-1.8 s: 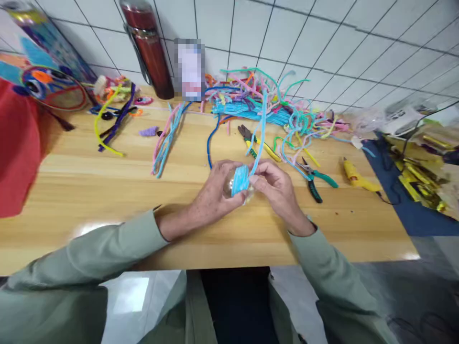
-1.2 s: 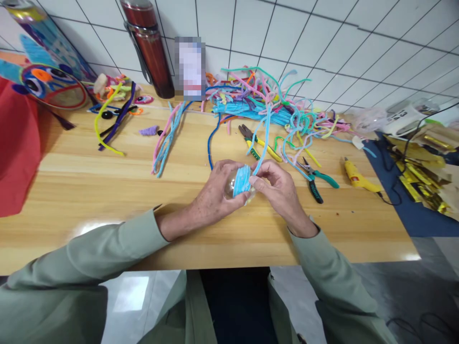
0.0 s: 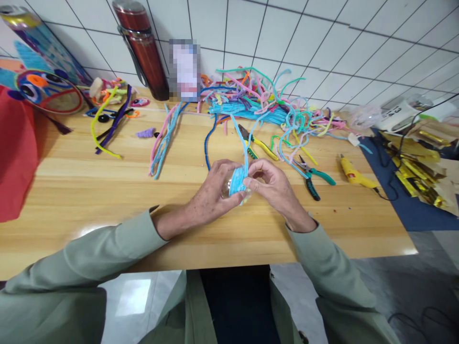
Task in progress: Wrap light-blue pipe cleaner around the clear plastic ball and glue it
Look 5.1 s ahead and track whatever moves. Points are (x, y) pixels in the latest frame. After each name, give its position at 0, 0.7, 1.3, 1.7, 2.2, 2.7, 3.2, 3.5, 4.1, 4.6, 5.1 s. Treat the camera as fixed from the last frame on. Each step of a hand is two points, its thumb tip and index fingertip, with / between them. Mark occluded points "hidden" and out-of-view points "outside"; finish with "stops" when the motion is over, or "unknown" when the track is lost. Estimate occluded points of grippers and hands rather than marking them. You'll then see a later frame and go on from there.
left hand: (243, 193)/(244, 171) (243, 189)/(244, 170) (238, 180)/(233, 165) (236, 179)/(231, 164) (236, 177)/(232, 165) (240, 182)/(234, 165) (240, 182)/(235, 164) (240, 184)/(234, 165) (240, 192)/(238, 168) stops
right hand: (241, 179)/(249, 178) (241, 177)/(248, 176) (240, 184)/(243, 173) (238, 191)/(234, 176) (238, 191)/(235, 175) (239, 190)/(236, 175) (239, 189)/(237, 175) (240, 191)/(238, 176) (252, 186)/(250, 173) (275, 173)/(273, 166) (364, 185)/(361, 172)

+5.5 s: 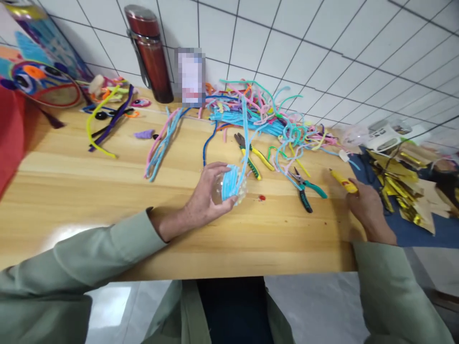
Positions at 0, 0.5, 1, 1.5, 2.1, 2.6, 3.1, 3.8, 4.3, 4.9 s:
yellow hot glue gun: (347, 183) (286, 179) (266, 180) (265, 181) (267, 180) stops
left hand: (234, 198)/(231, 172) (231, 192)/(224, 165) stops
right hand: (346, 189)/(344, 186) (279, 190)/(284, 200) (266, 191)/(268, 199) (265, 191)/(267, 200) (264, 193)/(262, 198) (265, 192)/(263, 198) (263, 193)/(263, 199) (265, 190)/(263, 199) (264, 191)/(260, 197) (266, 191)/(258, 196)

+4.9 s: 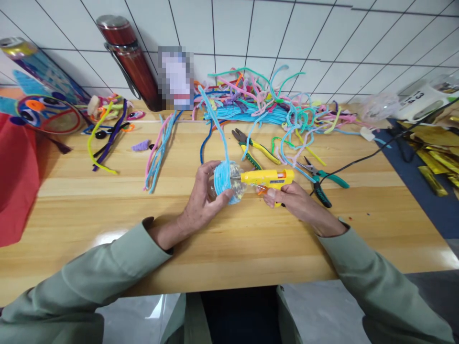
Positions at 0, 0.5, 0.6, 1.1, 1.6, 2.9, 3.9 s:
yellow hot glue gun: (268, 178) (266, 180) (265, 180) (266, 181) (266, 178) (343, 167) (343, 167)
right hand: (267, 191)/(262, 196) (265, 193)/(261, 198) (265, 193)/(261, 198) (266, 193)/(261, 198) (267, 191)/(266, 199) (280, 181)/(275, 174) (241, 190)/(230, 188)

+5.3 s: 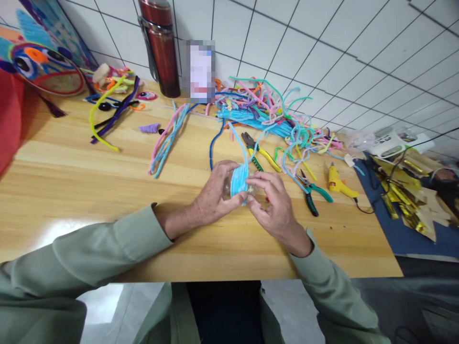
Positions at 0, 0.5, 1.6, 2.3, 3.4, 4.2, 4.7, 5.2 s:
clear plastic ball wrapped with light-blue pipe cleaner: (239, 183) (240, 184) (239, 187) (239, 187) (241, 190) stops
left hand: (244, 195)/(243, 169) (246, 196)/(246, 171) (241, 188)/(241, 171) (242, 192)/(242, 171) (245, 195)/(243, 176) (246, 201)/(250, 175) stops
right hand: (250, 194)/(244, 183) (252, 189)/(245, 186) (249, 195)/(243, 185) (249, 194)/(244, 186) (258, 186)/(259, 184) (258, 188)/(248, 182) (255, 187)/(251, 183) (253, 188)/(252, 185)

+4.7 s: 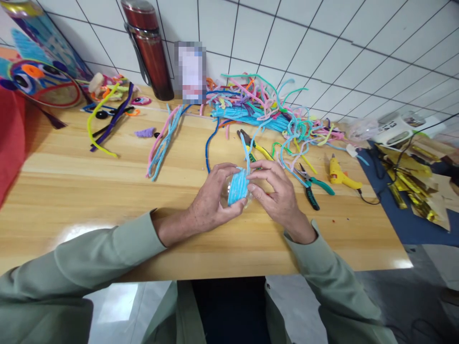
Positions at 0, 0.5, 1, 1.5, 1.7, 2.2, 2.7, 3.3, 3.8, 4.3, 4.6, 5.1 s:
left hand: (241, 199)/(244, 174) (241, 201)/(244, 175) (242, 198)/(244, 179) (241, 199)/(243, 180) (240, 196)/(242, 181) (243, 196)/(243, 177) (239, 188)/(238, 172) (240, 193)/(239, 170) stops
right hand: (249, 184)/(245, 181) (247, 185)/(246, 183) (248, 187)/(247, 187) (249, 185)/(248, 187) (246, 187)/(247, 188) (246, 189)/(246, 188) (241, 195)/(240, 182) (242, 195)/(241, 182) (241, 195)/(241, 183) (242, 197)/(241, 182) stops

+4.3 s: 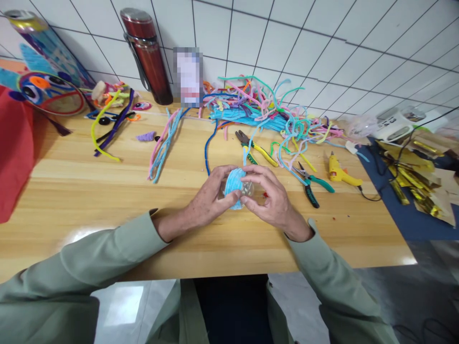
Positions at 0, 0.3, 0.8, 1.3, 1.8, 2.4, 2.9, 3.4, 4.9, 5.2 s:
clear plastic ball wrapped with light-blue pipe cleaner: (236, 188) (236, 188) (236, 189) (234, 182) (238, 185) (234, 179) stops
yellow hot glue gun: (338, 171) (338, 171) (338, 171) (338, 171) (339, 172) (326, 166) (276, 180) stops
left hand: (240, 193)/(238, 171) (239, 193)/(238, 170) (239, 193)/(237, 170) (235, 190)/(229, 166) (237, 192)/(231, 169) (232, 183)/(225, 162) stops
right hand: (241, 196)/(239, 181) (240, 198)/(238, 177) (241, 199)/(234, 181) (254, 195)/(248, 179) (347, 183)/(344, 172) (312, 176)/(311, 172) (270, 191)/(266, 187) (267, 192)/(261, 184) (266, 190)/(262, 190) (267, 190)/(263, 189)

